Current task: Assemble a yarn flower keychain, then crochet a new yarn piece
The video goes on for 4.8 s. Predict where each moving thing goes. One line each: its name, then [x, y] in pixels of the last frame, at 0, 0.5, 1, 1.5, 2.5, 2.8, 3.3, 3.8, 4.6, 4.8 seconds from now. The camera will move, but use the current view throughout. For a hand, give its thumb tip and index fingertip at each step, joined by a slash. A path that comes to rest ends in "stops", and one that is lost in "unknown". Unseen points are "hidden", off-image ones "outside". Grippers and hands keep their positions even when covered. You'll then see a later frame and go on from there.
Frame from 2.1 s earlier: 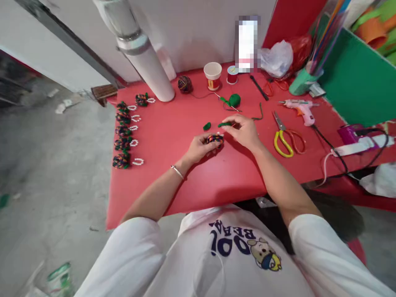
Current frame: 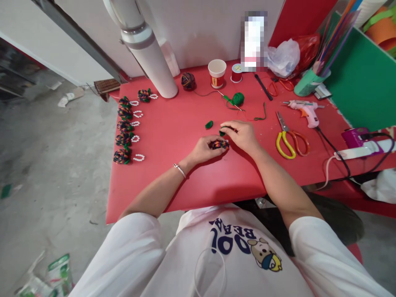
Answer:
multicolored yarn flower with pearl loop: [218, 144] [217, 140] [219, 138] [213, 132] [217, 135] [216, 137] stops
green crocheted leaf: [222, 133] [222, 133] [221, 132] [218, 132] [213, 132] [217, 132] stops
left hand: [226, 150]/[226, 144] [226, 145]/[217, 134] [225, 140]/[219, 134] [216, 131]/[209, 129] [218, 140]/[213, 131] [221, 140]/[216, 132] [223, 143]/[217, 128] [221, 143]/[218, 129] [219, 145]/[218, 128] [217, 145]/[218, 125]
right hand: [221, 127]/[219, 129] [220, 131]/[217, 131] [223, 123]/[219, 121] [213, 137]/[210, 124] [221, 128]/[215, 124] [219, 135]/[215, 129] [217, 128]/[217, 128] stops

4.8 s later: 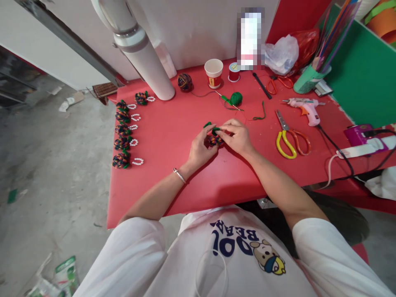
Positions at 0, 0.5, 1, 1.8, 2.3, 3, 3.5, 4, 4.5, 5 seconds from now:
left hand: [216, 147]/[216, 127] [222, 143]/[219, 135] [221, 143]/[217, 141] [220, 141]/[216, 141] [221, 141]/[217, 136] [220, 141]/[215, 134] [222, 140]/[216, 135] [217, 134]/[211, 136] [213, 134]/[211, 136] [217, 137]/[211, 134]
right hand: [216, 131]/[215, 130] [216, 134]/[215, 134] [214, 134]/[214, 135] [215, 133]/[212, 128] [215, 135]/[213, 133] [222, 126]/[216, 126] [216, 134]/[214, 133] [211, 145]/[209, 134] [210, 144]/[208, 133] [220, 138]/[213, 134]

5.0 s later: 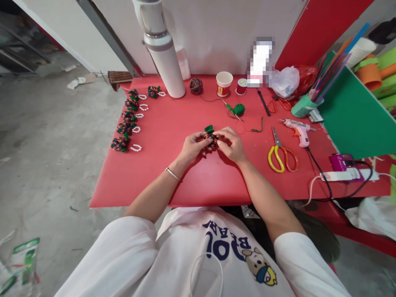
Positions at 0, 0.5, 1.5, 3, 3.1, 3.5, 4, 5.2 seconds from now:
multicolored yarn flower with pearl loop: [211, 142] [212, 143] [217, 146] [220, 146] stops
green crocheted leaf: [210, 132] [216, 139] [224, 132] stops
pink hot glue gun: [299, 129] [299, 129] [299, 129] [317, 122] [318, 129] [271, 139] [250, 138] [249, 138]
left hand: [215, 139]/[210, 136] [217, 148]/[214, 140] [220, 148]/[217, 142] [217, 151]/[219, 147] [218, 151]/[220, 149] [218, 153]/[218, 152] [216, 153]/[218, 152] [214, 152]/[219, 151]
right hand: [217, 140]/[212, 135] [216, 136]/[214, 137] [223, 127]/[221, 126] [308, 135]/[312, 131] [308, 144]/[311, 137] [261, 150]/[278, 141] [257, 149]/[263, 135] [260, 149]/[262, 135]

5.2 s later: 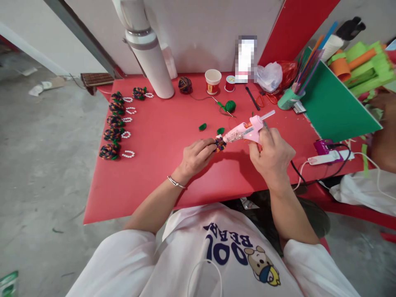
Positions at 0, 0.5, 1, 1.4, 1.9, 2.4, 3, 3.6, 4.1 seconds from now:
green crocheted leaf: [221, 131] [221, 131] [221, 131] [221, 131] [221, 132] [227, 125] [221, 134] [238, 130] [237, 131]
pink hot glue gun: [247, 131] [249, 133] [256, 126] [283, 128] stops
right hand: [256, 141]/[257, 128] [259, 143]/[259, 131] [254, 138]/[267, 126] [277, 130]/[286, 131] [219, 130]/[222, 129] [229, 124]/[227, 122] [226, 134]/[222, 133] [235, 130]/[238, 120] [234, 130]/[238, 124]

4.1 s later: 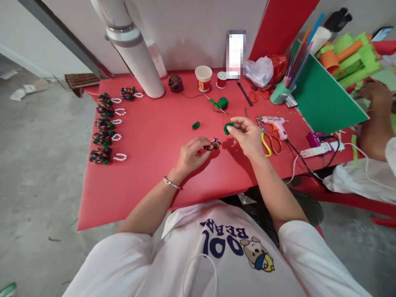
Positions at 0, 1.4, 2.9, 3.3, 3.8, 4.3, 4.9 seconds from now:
green crocheted leaf: [228, 128] [233, 131] [213, 142] [213, 143] [214, 144] [214, 145] [211, 142]
right hand: [227, 127]/[230, 120] [231, 129]/[233, 125] [218, 139]/[214, 142] [218, 140]/[213, 142] [221, 142]/[213, 143] [222, 142]/[212, 142] [214, 140]/[208, 137]

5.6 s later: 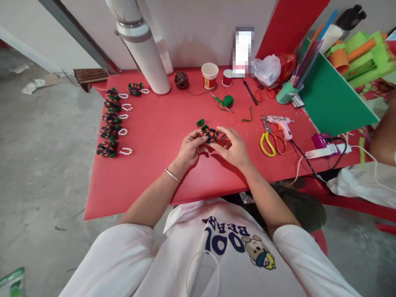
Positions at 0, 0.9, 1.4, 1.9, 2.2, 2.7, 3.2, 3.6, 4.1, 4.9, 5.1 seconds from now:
multicolored yarn flower with pearl loop: [209, 135] [202, 135] [200, 134] [196, 136] [196, 139] [198, 140] [199, 140] [199, 140] [201, 142] [205, 142] [205, 142]
green crocheted leaf: [205, 128] [196, 125] [194, 125] [192, 126] [191, 128] [192, 129] [194, 130] [194, 129] [196, 131] [202, 134] [202, 134]
left hand: [210, 138]/[206, 134] [203, 129]/[199, 133] [200, 128]/[196, 132] [195, 128]/[196, 133] [194, 129]/[195, 134] [196, 130]/[194, 136] [200, 131]/[196, 135] [200, 131]/[195, 136] [203, 134]/[197, 137] [207, 140]/[202, 138] [207, 140]/[202, 139]
right hand: [211, 143]/[215, 128] [219, 119]/[215, 116] [222, 119]/[218, 116] [207, 141]/[199, 128] [203, 141]/[198, 134] [210, 131]/[209, 136] [209, 127]/[207, 131] [208, 133]/[205, 129] [211, 136]/[211, 133] stops

